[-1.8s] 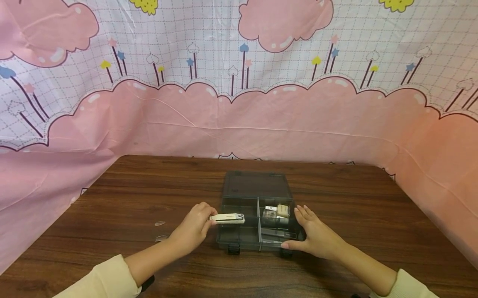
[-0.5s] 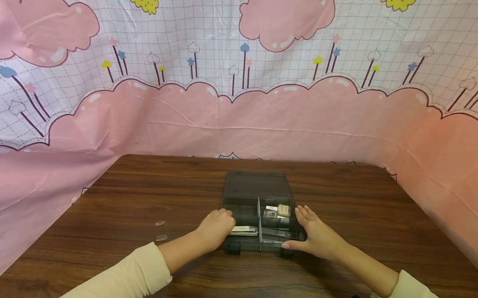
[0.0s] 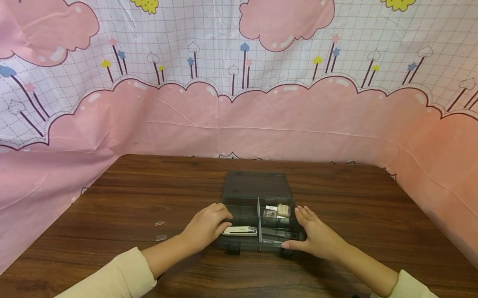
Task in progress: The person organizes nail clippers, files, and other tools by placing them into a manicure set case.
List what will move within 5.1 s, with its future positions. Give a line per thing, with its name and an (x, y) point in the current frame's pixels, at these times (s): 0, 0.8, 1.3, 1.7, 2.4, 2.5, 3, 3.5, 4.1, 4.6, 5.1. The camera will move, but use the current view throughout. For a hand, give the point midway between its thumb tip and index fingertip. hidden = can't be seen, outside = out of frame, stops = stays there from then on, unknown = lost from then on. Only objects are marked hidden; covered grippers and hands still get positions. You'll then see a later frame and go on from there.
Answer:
small silver nail clipper: hidden (198, 236) (192, 237) (191, 238) (193, 239) (193, 239) (196, 239) (196, 238) (204, 225) (221, 222) (242, 229)
left hand: (234, 222) (206, 225) (197, 238) (193, 242) (192, 241) (192, 241) (201, 240) (203, 240) (210, 226) (227, 224) (245, 231)

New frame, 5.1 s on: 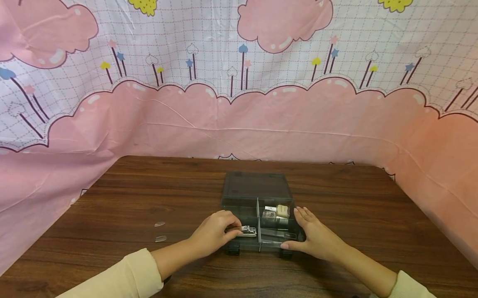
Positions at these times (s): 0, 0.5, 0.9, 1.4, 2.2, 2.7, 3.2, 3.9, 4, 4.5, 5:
small silver nail clipper: (241, 229) (247, 237) (246, 241) (240, 240) stops
left hand: (245, 231) (248, 239) (248, 239) (245, 225) (225, 220) (209, 222) (192, 223) (175, 222) (173, 222) (166, 225) (164, 225)

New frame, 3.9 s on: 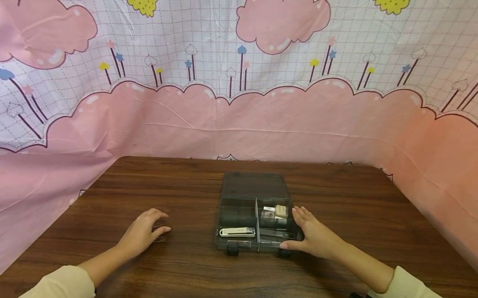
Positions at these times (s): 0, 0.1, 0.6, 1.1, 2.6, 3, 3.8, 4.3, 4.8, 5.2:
clear artificial nail tip: (158, 224) (158, 224) (158, 224) (158, 225) (178, 214) (188, 212) (213, 209) (227, 203) (238, 204) hidden
left hand: (174, 222) (172, 223) (165, 225) (162, 225) (181, 214) (191, 213) (215, 210) (230, 204) (241, 205) (244, 206)

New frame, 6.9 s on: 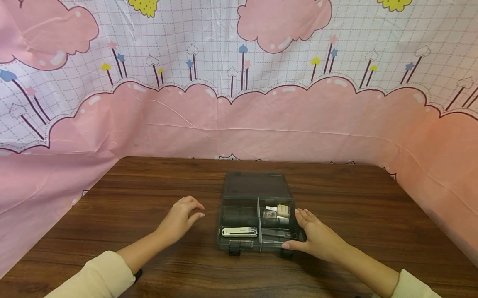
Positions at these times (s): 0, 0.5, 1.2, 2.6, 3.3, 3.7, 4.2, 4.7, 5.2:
clear artificial nail tip: hidden hidden (163, 239) (169, 237) (179, 233) (186, 229) (194, 222) (204, 216) (217, 211)
left hand: (208, 213) (195, 218) (172, 232) (173, 235) (181, 232) (188, 228) (197, 222) (207, 218) (219, 213)

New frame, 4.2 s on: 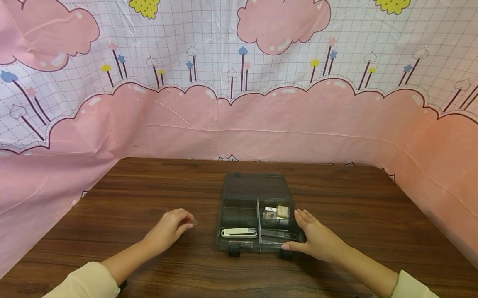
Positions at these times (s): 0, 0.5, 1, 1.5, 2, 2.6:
clear artificial nail tip: (194, 223) (204, 217) (217, 212) (228, 208) (231, 205) hidden
left hand: (197, 223) (207, 218) (219, 214) (231, 209) (234, 207) unknown

